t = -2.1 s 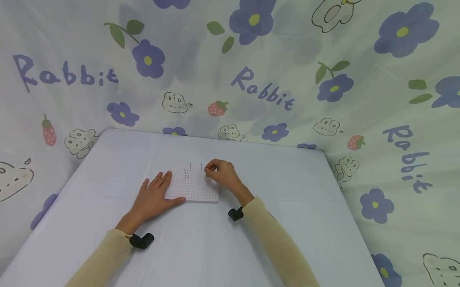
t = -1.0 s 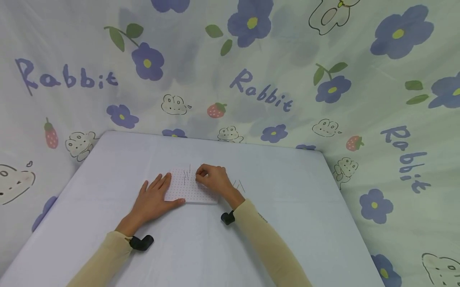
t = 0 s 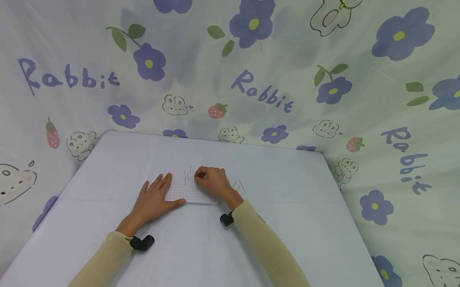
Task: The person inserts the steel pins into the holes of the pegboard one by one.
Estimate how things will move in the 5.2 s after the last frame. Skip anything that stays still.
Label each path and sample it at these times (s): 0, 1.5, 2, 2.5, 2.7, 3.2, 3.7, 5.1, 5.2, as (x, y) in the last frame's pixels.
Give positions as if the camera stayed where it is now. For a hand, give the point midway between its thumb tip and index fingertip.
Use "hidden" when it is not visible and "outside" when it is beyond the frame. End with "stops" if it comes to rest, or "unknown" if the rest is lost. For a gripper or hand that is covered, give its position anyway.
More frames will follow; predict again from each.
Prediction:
right hand: (187, 179) (228, 175) (233, 187) stops

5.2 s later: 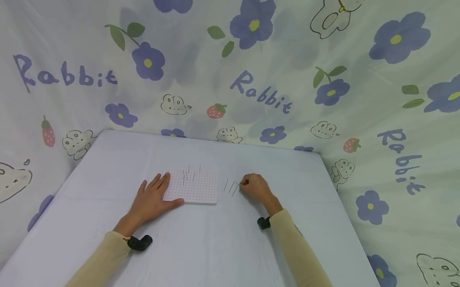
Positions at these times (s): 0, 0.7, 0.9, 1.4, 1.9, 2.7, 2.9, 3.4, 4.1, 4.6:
thin steel pin: (239, 184) (240, 181) (236, 176) (228, 172) (217, 169) (210, 170) (208, 171) (202, 175) (198, 176) (196, 176)
right hand: (234, 188) (234, 184) (231, 179) (222, 174) (211, 172) (203, 172) (201, 172) (194, 174) (190, 175) (189, 175)

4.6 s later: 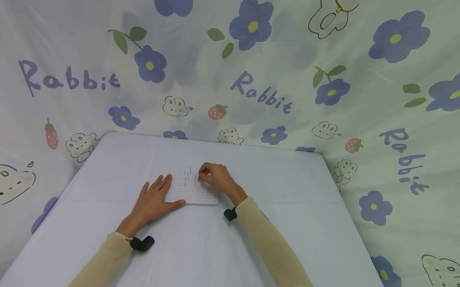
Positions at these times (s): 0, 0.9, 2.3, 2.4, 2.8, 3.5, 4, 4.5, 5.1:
thin steel pin: (236, 192) (236, 192) (236, 192) (236, 191) (236, 193) (234, 191) (220, 182) (209, 177) (204, 176)
right hand: (190, 176) (195, 176) (230, 191) (230, 192) (231, 195) (228, 192) (214, 183) (203, 179) (198, 178)

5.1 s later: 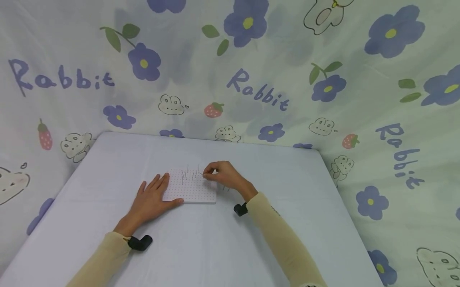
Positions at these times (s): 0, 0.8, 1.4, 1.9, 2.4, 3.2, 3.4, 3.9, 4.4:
thin steel pin: (201, 175) (192, 185) (179, 186) stops
right hand: (195, 177) (186, 185) (173, 188) (171, 188) (170, 188) (171, 188) (174, 185) (201, 177) (223, 181)

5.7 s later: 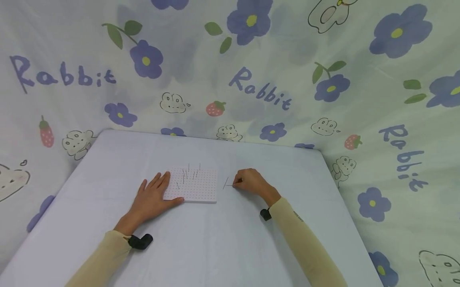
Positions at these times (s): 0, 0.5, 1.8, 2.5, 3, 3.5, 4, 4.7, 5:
thin steel pin: (230, 186) (230, 183) (214, 173) (198, 180) (191, 181) stops
right hand: (227, 187) (226, 185) (208, 176) (191, 179) (185, 182) (181, 184) (181, 184) (184, 185) (196, 183)

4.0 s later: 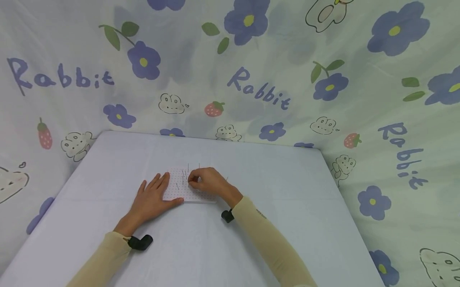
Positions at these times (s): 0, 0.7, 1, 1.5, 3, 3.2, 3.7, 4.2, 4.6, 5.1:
right hand: (180, 185) (183, 186) (195, 183) (214, 180) (221, 186) (221, 186) (221, 186) (221, 186) (222, 185) (222, 178)

